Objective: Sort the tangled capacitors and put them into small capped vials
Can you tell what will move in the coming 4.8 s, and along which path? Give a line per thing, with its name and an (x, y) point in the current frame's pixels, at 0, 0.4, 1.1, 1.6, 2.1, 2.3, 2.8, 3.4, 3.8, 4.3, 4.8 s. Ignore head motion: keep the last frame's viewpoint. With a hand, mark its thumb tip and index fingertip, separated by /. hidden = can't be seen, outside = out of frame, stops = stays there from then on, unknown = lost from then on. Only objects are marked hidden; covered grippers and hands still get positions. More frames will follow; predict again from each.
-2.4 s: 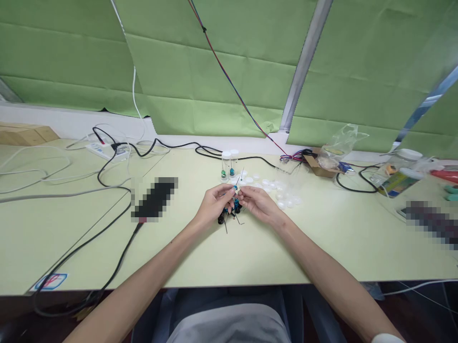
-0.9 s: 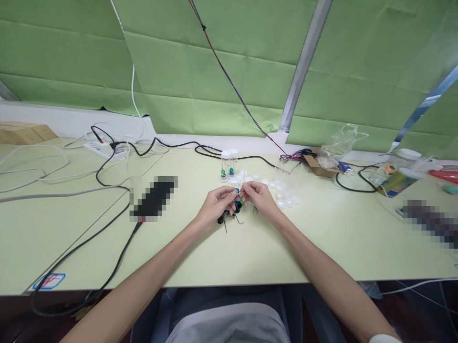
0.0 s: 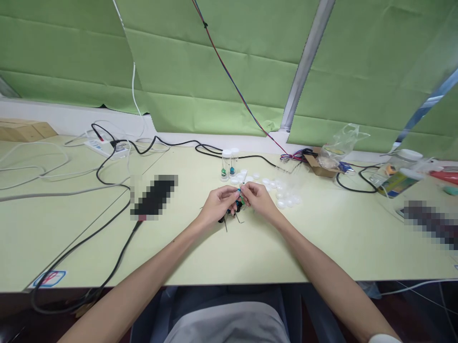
right hand: (240, 185)/(245, 197) (241, 188)/(245, 198) (240, 189)/(247, 199) (240, 186)/(248, 198) (240, 185)/(249, 198) (241, 183)/(249, 198) (246, 202)/(247, 204) (245, 208)/(243, 209) (246, 205)/(246, 209) (246, 201)/(245, 205) (249, 187)/(248, 191)

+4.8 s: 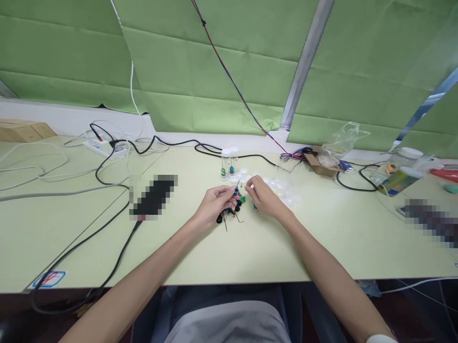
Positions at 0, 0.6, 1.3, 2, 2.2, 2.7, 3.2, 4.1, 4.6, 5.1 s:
right hand: (249, 187)/(248, 190) (257, 172)/(254, 173) (259, 171)/(257, 173) (257, 172)/(259, 174) (259, 172)/(260, 174) (250, 178)/(252, 180) (249, 182)/(247, 183) (249, 182)/(247, 184) (251, 181)/(249, 180) (250, 179)/(250, 178)

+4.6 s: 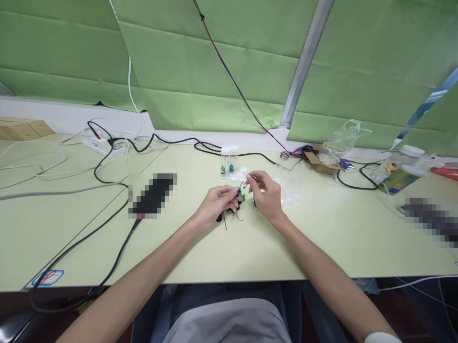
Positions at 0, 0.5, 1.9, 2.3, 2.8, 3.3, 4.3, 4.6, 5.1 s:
right hand: (250, 179)/(248, 178) (250, 178)/(250, 177) (243, 185)/(242, 188) (242, 185)/(243, 189) (243, 187)/(242, 191) (242, 188)/(239, 192) (244, 188)/(238, 187) (244, 187)/(239, 189) (244, 188)/(243, 189)

